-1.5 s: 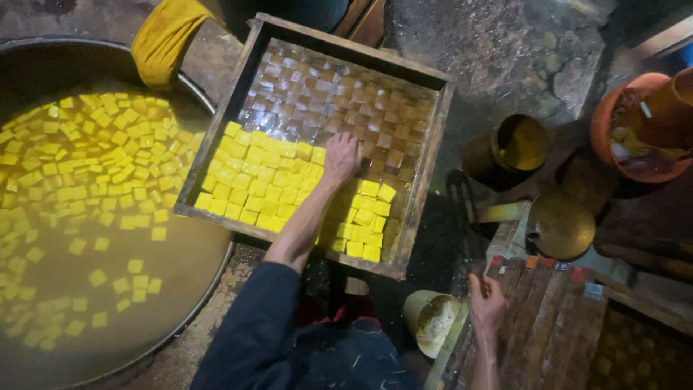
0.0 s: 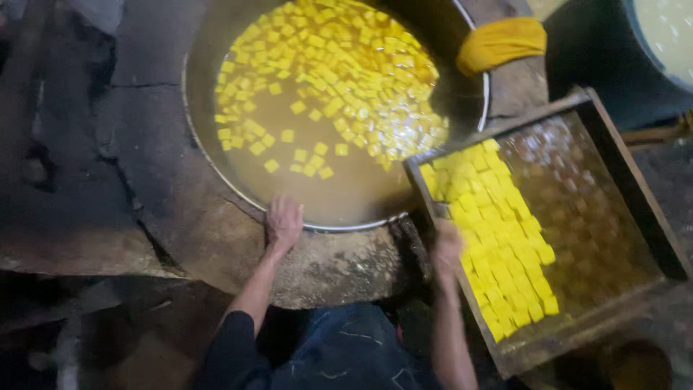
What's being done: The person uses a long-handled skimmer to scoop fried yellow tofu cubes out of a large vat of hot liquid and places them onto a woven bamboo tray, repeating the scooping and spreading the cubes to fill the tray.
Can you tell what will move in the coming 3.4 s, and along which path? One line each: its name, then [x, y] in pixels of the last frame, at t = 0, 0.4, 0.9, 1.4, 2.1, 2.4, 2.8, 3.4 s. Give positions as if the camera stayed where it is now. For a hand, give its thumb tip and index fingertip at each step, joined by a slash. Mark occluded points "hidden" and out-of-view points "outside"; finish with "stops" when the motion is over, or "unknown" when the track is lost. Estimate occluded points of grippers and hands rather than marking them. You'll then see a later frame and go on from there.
long dark slotted skimmer: [442, 197] [352, 158] [294, 126] [322, 141] [278, 145] [337, 136] [522, 269] [571, 318]
scoop of yellow tofu cubes: hidden hidden hidden [316, 133] [264, 128] [329, 119] [535, 252] [557, 298]
left hand: [304, 203]/[295, 191] [309, 216]/[301, 207] [309, 222]/[302, 215] [309, 222]/[304, 214] [306, 223]/[301, 216] [299, 217]/[294, 211] [314, 216]/[311, 206] [461, 235]/[465, 225]
right hand: [440, 225]/[441, 231] [359, 168]/[372, 174] [292, 121]/[302, 135] [334, 162]/[340, 168] [302, 155]/[310, 162] [372, 174]/[377, 176] [551, 325]/[555, 327] [605, 383]/outside

